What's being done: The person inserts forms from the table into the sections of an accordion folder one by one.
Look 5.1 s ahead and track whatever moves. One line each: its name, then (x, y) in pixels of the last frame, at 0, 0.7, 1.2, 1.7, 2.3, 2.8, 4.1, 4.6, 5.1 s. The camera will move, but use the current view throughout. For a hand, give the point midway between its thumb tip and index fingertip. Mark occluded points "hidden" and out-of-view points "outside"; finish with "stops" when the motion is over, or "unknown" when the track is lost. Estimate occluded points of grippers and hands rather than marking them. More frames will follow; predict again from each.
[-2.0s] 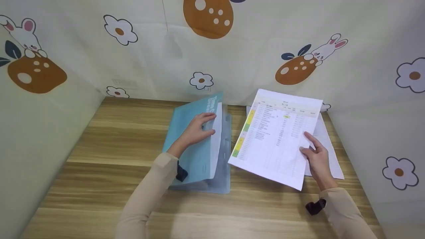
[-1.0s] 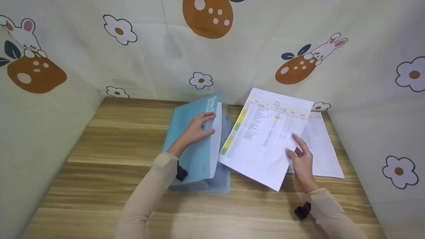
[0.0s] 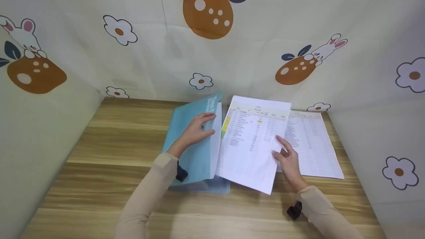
printed form with colored stripe: (254, 143) (242, 146) (236, 144) (233, 144) (231, 145) (229, 145) (227, 146) (226, 146) (223, 146)
right hand: (272, 146) (262, 146) (256, 142) (248, 141) (239, 143) (234, 143) (232, 160) (231, 162) (224, 159)

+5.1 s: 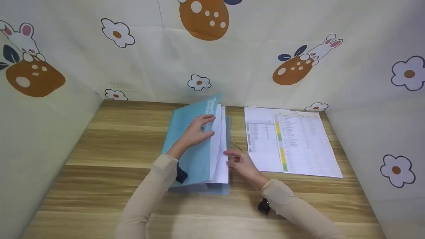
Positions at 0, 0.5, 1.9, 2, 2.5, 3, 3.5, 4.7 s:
right hand: (223, 160) (218, 158) (230, 150) (236, 147) (257, 138) (274, 138) (291, 139) (325, 148)

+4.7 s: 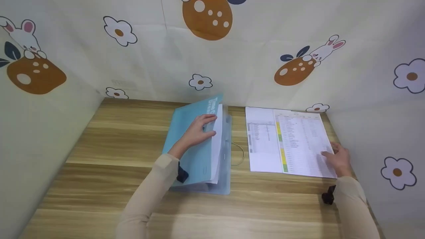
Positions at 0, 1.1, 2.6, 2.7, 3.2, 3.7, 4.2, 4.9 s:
printed form with colored stripe: (307, 143) (307, 143) (311, 141) (310, 139) (307, 133) (294, 133) (281, 131) (270, 131)
right hand: (325, 149) (327, 154) (328, 150) (329, 149) (327, 143) (315, 144) (300, 143) (287, 147)

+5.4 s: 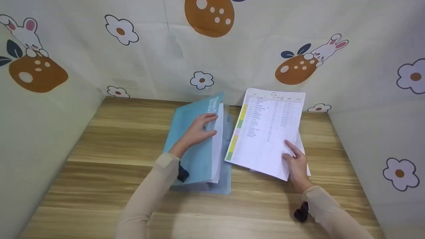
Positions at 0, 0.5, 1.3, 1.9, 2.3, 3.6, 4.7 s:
printed form with colored stripe: (266, 133) (262, 138) (253, 141) (247, 143) (247, 144) (241, 144) (235, 146)
right hand: (282, 150) (278, 154) (270, 155) (263, 155) (264, 156) (257, 154) (243, 157)

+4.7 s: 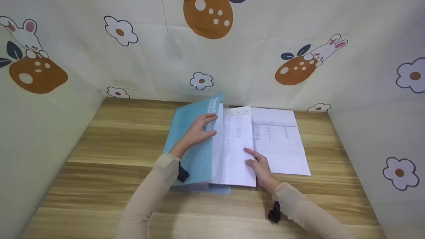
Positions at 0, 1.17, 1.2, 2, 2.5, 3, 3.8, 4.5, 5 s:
printed form with colored stripe: (234, 146) (229, 147) (229, 147) (226, 147) (226, 148) (225, 148) (221, 148) (219, 152) hidden
right hand: (243, 157) (230, 158) (230, 158) (223, 157) (224, 155) (228, 159) (223, 158) stops

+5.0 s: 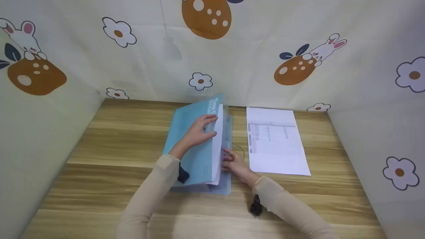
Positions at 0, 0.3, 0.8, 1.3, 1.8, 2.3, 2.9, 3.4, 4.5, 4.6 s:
right hand: (219, 158) (219, 158) (231, 151) (259, 144) (283, 142) (296, 145) stops

